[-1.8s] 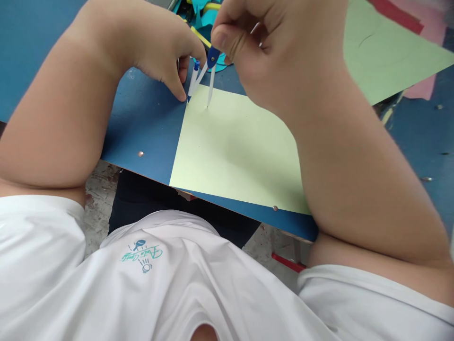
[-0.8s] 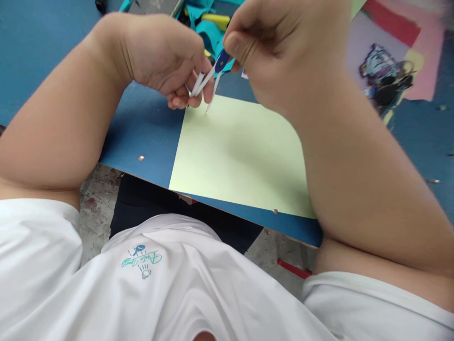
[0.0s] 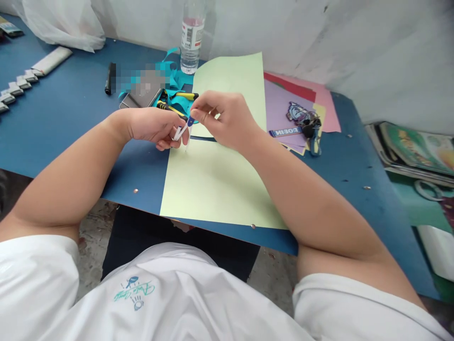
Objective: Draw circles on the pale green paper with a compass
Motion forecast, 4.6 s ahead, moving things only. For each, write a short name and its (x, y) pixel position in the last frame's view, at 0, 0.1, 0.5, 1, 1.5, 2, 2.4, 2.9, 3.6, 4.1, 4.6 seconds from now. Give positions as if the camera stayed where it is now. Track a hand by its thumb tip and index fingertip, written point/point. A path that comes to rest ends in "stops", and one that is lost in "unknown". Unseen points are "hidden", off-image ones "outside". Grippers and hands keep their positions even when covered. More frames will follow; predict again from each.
pale green paper with pencil circles: (233, 83) (233, 83) (221, 94) (226, 95) (233, 90) (238, 94) (238, 94) (238, 94) (229, 84) (224, 95) (225, 97)
key bunch with cartoon charm and strap: (302, 123) (302, 123) (302, 123) (302, 123) (302, 123) (293, 117) (291, 117) (264, 74) (238, 108) stops
left hand: (191, 130)/(182, 146) (192, 129)/(181, 145) (195, 129)/(182, 146) (193, 127)/(181, 145) (190, 130)/(181, 145) (184, 128)/(182, 145) (183, 128)/(181, 144) (182, 128)/(182, 145) (186, 131)/(183, 146) stops
right hand: (183, 112)/(188, 116) (191, 110)/(192, 108) (213, 118)/(220, 107) (223, 120)/(251, 97) (243, 110)/(248, 103) (278, 116)/(316, 98) (283, 115)/(308, 98) (255, 80)/(244, 83) (208, 136)/(217, 107) (212, 141)/(209, 115) (233, 146)/(225, 122)

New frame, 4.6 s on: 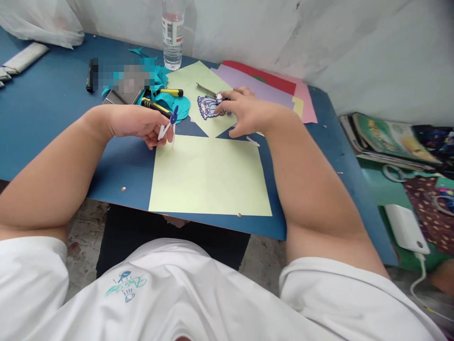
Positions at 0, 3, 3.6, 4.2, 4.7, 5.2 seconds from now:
pale green paper with pencil circles: (201, 93) (230, 96) (233, 83) stops
key bunch with cartoon charm and strap: (214, 103) (272, 87) stops
lavender paper sheet: (259, 89) (236, 114) (213, 105) (211, 105) (211, 105) (211, 100)
right hand: (219, 142)/(210, 119) (265, 100)/(268, 101) (211, 121)/(210, 105) (217, 121)/(214, 111) (219, 124)/(225, 116) (232, 111)/(231, 108)

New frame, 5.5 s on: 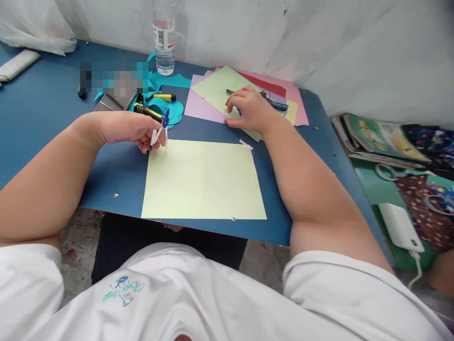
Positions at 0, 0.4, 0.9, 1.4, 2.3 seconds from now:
blue and white drawing compass: (162, 127) (163, 131) (162, 135) (158, 140) (173, 140)
pale green paper with pencil circles: (226, 91) (235, 92) stops
left hand: (167, 136)/(163, 149) (164, 138)/(160, 151) (168, 138)/(163, 153) (160, 140)/(163, 148) (158, 136)/(157, 136)
right hand: (225, 121)/(225, 118) (211, 102)/(215, 90) (174, 115)/(163, 125) (165, 124)/(159, 133) (186, 120)/(193, 127)

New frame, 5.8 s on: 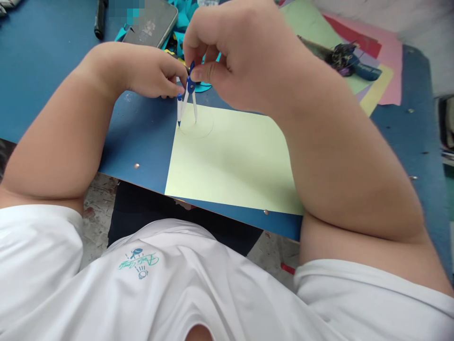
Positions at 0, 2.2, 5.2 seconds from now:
blue and white drawing compass: (189, 95) (189, 111) (203, 104)
right hand: (199, 73)/(183, 64) (223, 103)/(207, 105) (215, 84)/(185, 98)

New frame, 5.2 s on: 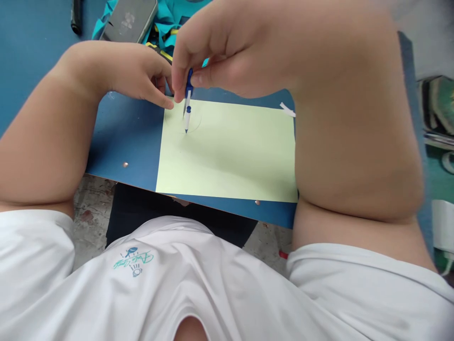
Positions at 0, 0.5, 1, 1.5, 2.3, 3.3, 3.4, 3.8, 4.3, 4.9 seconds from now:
blue and white drawing compass: (188, 99) (185, 100) (184, 128) (188, 130) (191, 127) (185, 135) (182, 140) (178, 147) (181, 138) (183, 135)
right hand: (197, 78)/(169, 94) (199, 87)/(178, 94) (180, 125)/(193, 120) (191, 127)/(207, 115) (195, 124)/(204, 114) (191, 137)/(195, 133) (188, 147)/(190, 139) (186, 159)/(182, 156) (184, 146)/(185, 141) (193, 136)/(190, 131)

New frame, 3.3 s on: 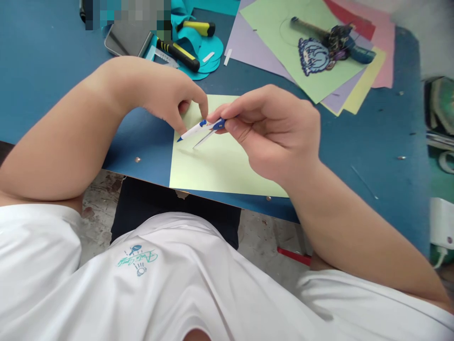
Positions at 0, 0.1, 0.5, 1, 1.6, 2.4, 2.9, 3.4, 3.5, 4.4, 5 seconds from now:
blue and white drawing compass: (206, 130) (203, 135) (198, 142) (202, 133) (204, 129) stops
left hand: (183, 133)/(200, 120) (184, 133)/(200, 120) (188, 133)/(203, 121) (184, 130)/(197, 122) (180, 128)/(184, 125) (179, 127)/(185, 125) (190, 125)/(198, 123) (205, 123)/(187, 126) (209, 129)/(196, 136) (208, 134)/(201, 141) (209, 132)/(204, 141)
right hand: (214, 132)/(216, 128) (210, 142)/(212, 134) (206, 154)/(202, 151) (205, 140)/(205, 136) (216, 131)/(210, 126) (213, 133)/(212, 123) (205, 130)/(206, 125) (211, 130)/(213, 122) (219, 128)/(216, 121) (221, 130)/(220, 121) (223, 125)/(217, 121)

